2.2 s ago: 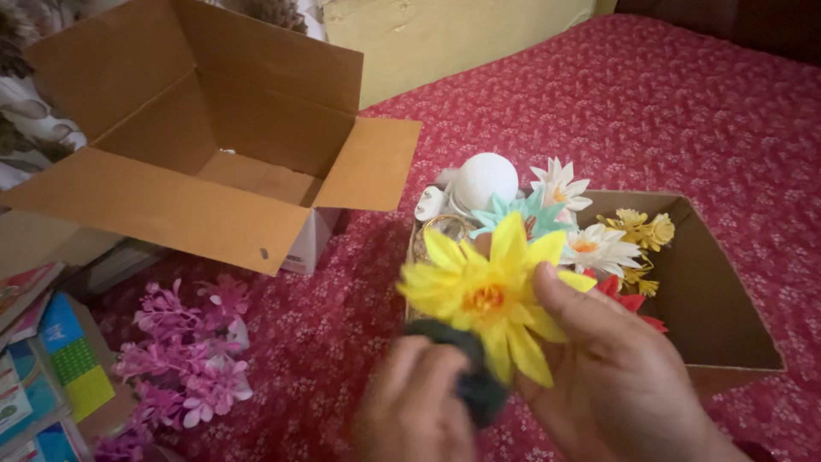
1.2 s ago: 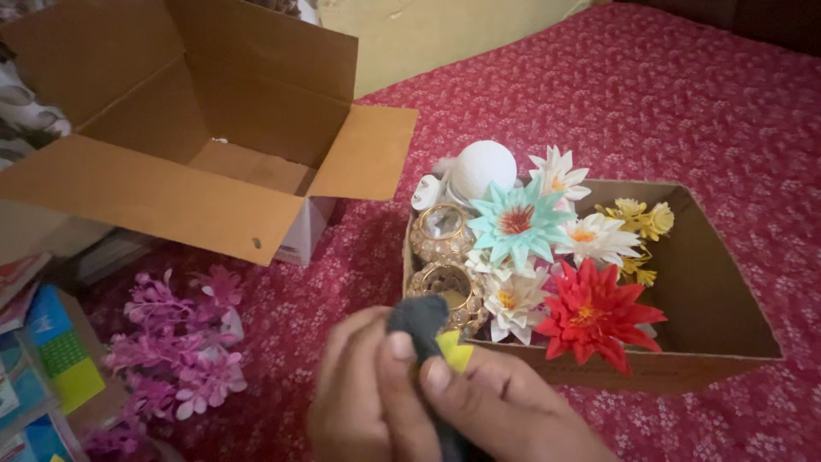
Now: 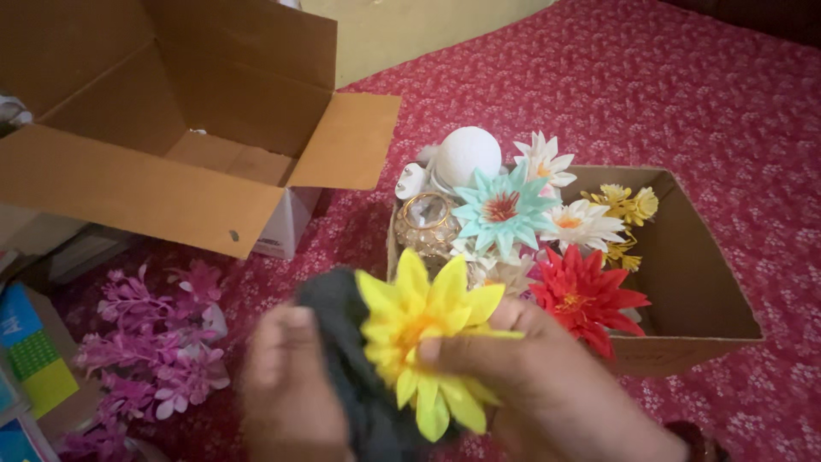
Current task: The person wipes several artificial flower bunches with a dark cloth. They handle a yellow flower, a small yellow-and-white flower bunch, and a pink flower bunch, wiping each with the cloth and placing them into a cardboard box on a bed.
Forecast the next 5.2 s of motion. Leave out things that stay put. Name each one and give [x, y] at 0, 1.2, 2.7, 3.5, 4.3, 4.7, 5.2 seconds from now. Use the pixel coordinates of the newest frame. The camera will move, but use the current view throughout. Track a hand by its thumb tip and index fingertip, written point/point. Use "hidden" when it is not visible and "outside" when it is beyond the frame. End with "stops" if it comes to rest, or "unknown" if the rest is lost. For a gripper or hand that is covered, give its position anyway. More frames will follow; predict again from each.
large yellow artificial flower: [430, 340] [456, 289] [483, 278] [403, 362] [440, 311] [454, 382] [431, 345]
dark cloth: [353, 372] [382, 322] [400, 344] [366, 341] [309, 363] [399, 348] [277, 353]
left hand: [292, 310]/[308, 303] [468, 365]/[476, 311] [458, 376]/[438, 327] [351, 350]/[345, 308] [472, 355]/[436, 286] [369, 331]/[361, 295] [169, 311]/[191, 281]
right hand: [428, 346]/[405, 318] [467, 293]/[423, 273] [540, 235]/[447, 222] [423, 330]/[353, 320] [506, 246]/[421, 251] [465, 296]/[398, 308] [481, 271]/[410, 280]

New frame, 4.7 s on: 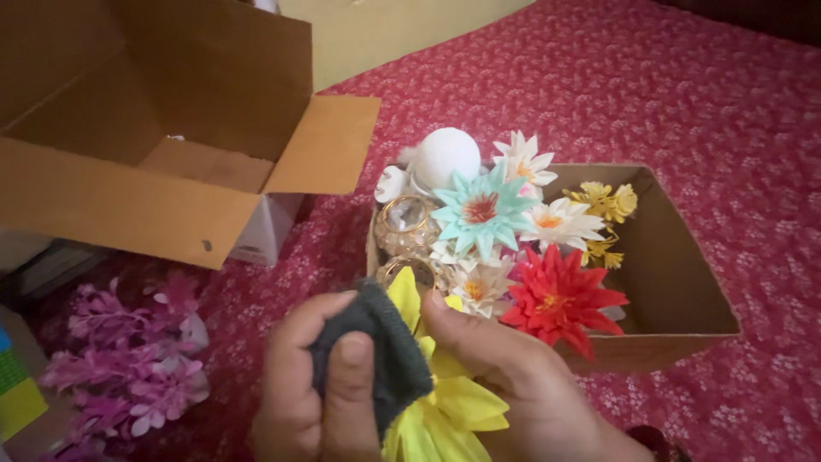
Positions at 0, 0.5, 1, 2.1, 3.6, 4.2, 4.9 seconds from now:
large yellow artificial flower: [434, 385] [410, 349] [414, 376] [432, 306] [375, 256] [399, 294] [397, 326]
dark cloth: [378, 353] [257, 361] [358, 357] [374, 395] [387, 346] [333, 361] [376, 397]
left hand: [347, 336]/[340, 299] [142, 322]/[166, 290] [335, 333]/[335, 308] [333, 327]/[313, 314] [466, 326]/[423, 280] [282, 326]/[246, 287] [297, 330]/[298, 296]
right hand: [443, 298]/[376, 312] [458, 272]/[387, 283] [434, 302]/[359, 316] [489, 249]/[423, 238] [471, 293]/[407, 301] [452, 272]/[398, 265] [377, 357]/[343, 371]

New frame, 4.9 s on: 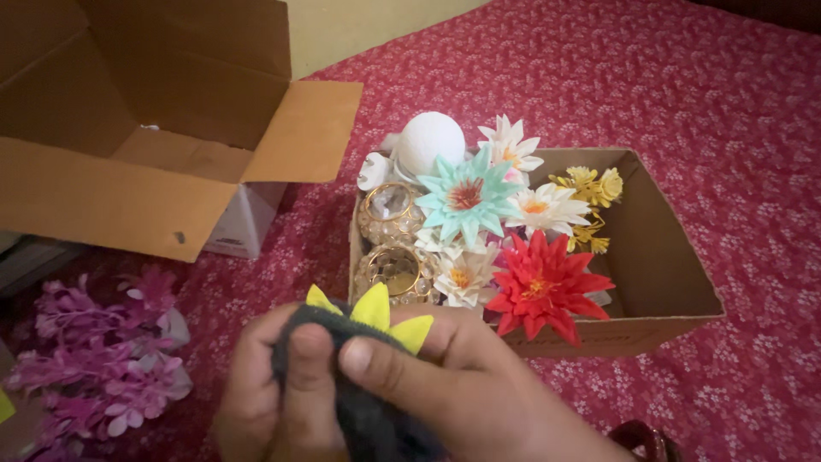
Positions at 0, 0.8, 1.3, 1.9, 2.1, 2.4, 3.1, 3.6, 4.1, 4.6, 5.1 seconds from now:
large yellow artificial flower: [375, 318] [394, 328] [400, 306] [425, 283] [406, 274] [426, 263] [404, 332] [428, 427] [438, 453] [490, 315] [588, 272]
dark cloth: [359, 391] [348, 381] [275, 363] [312, 371] [321, 328] [357, 323] outside outside outside outside [503, 333]
left hand: [273, 325]/[277, 289] [333, 340]/[329, 309] [181, 317]/[226, 289] [233, 300]/[240, 268] [428, 333]/[400, 280] [427, 369]/[422, 340] [167, 391]/[174, 359] unknown
right hand: [352, 352]/[318, 367] [369, 335]/[348, 328] [415, 277]/[381, 281] [427, 269]/[391, 256] [424, 309]/[382, 276] [420, 287]/[383, 267] [443, 331]/[397, 281] [424, 408]/[323, 383] [442, 378]/[363, 363] [599, 275]/[498, 247] [590, 266]/[537, 252]

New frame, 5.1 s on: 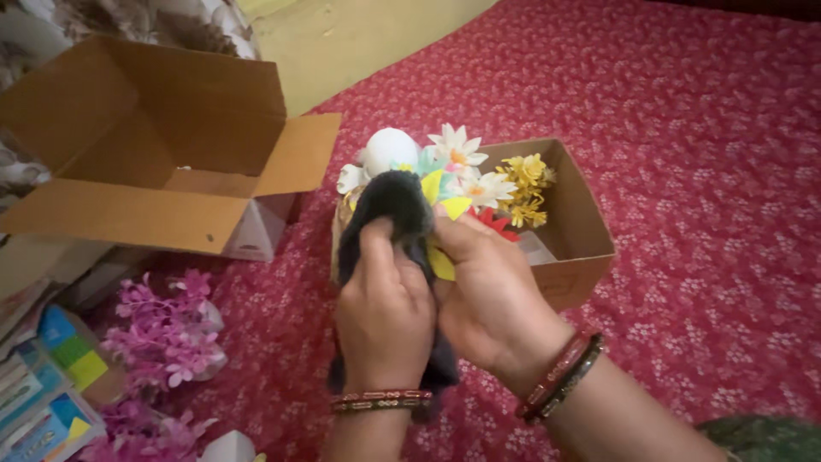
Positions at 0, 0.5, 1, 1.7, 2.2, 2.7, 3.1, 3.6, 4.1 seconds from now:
large yellow artificial flower: [441, 221] [398, 228] [415, 230] [376, 246] [431, 227] [432, 270] [407, 291] [409, 293] [419, 254]
dark cloth: [391, 257] [309, 276] [315, 303] [425, 268] [421, 331] [408, 311] [394, 326] [396, 343] [356, 364]
left hand: [399, 254]/[386, 219] [350, 269]/[311, 243] [301, 274]/[298, 255] [439, 276]/[433, 250] [415, 307]/[418, 290] [380, 240]/[375, 221] [322, 254]/[344, 253] [339, 260]/[361, 273] [265, 295]/[239, 290]
right hand: [439, 216]/[412, 213] [428, 207]/[389, 206] [458, 197]/[417, 197] [445, 200]/[407, 203] [466, 213]/[426, 209] [404, 247]/[376, 254] [384, 260]/[370, 283] [392, 253]/[374, 270] [427, 214]/[405, 218]

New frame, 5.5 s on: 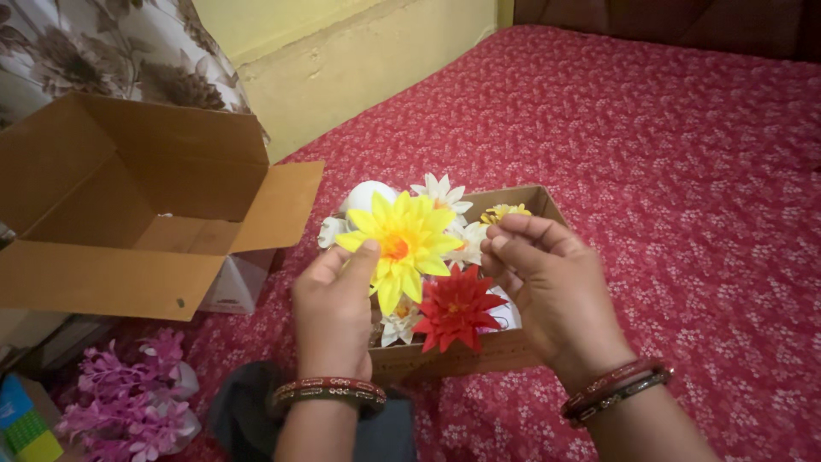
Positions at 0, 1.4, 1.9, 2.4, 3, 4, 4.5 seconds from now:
large yellow artificial flower: [398, 246] [425, 264] [432, 266] [425, 260] stops
left hand: [373, 243]/[387, 250] [440, 306]/[436, 275] [402, 284]/[387, 291] [346, 267]/[401, 277] [284, 285]/[360, 251] outside outside
right hand: [505, 238]/[506, 223] [463, 285]/[452, 267] [473, 260]/[479, 239] [417, 305]/[410, 301] [403, 335]/[396, 301] [346, 396]/[331, 363] outside

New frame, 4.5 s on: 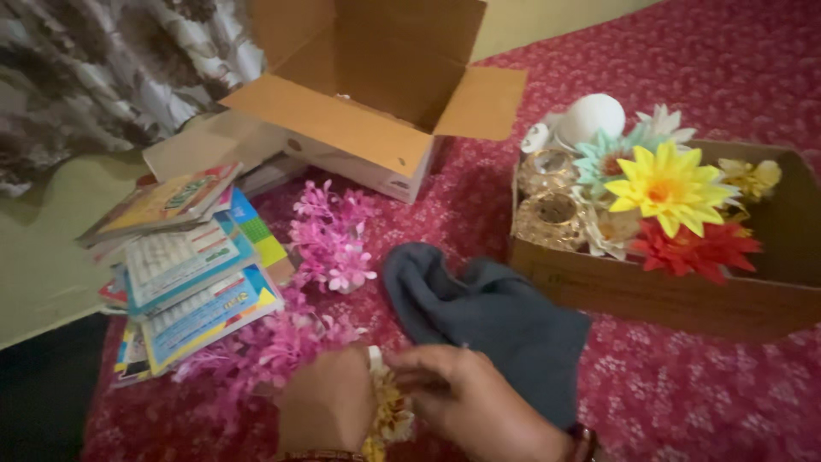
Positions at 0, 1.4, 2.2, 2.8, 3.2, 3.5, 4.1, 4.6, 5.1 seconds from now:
dark cloth: [494, 323] [494, 323] [453, 337] [488, 320] [378, 285] [431, 312] [459, 303] [441, 332] [482, 309]
small yellow-and-white flower bunch in white pot: [387, 411] [488, 289] [534, 246] [507, 265] [538, 253] [482, 305] [548, 264] [516, 266] [503, 247]
left hand: [360, 368]/[357, 366] [473, 292]/[472, 269] [441, 320]/[435, 314] [472, 290]/[462, 264] [423, 259]/[432, 230] [470, 305]/[467, 274] [451, 307]/[441, 273] [408, 312]/[400, 292] [502, 312]/[451, 259]
right hand: [410, 400]/[390, 364] [508, 363]/[509, 252] [516, 317]/[522, 260] [488, 386]/[498, 291] [519, 318]/[541, 264] [479, 333]/[478, 273] [523, 308]/[560, 240] [505, 325]/[518, 270] [504, 332]/[503, 276]

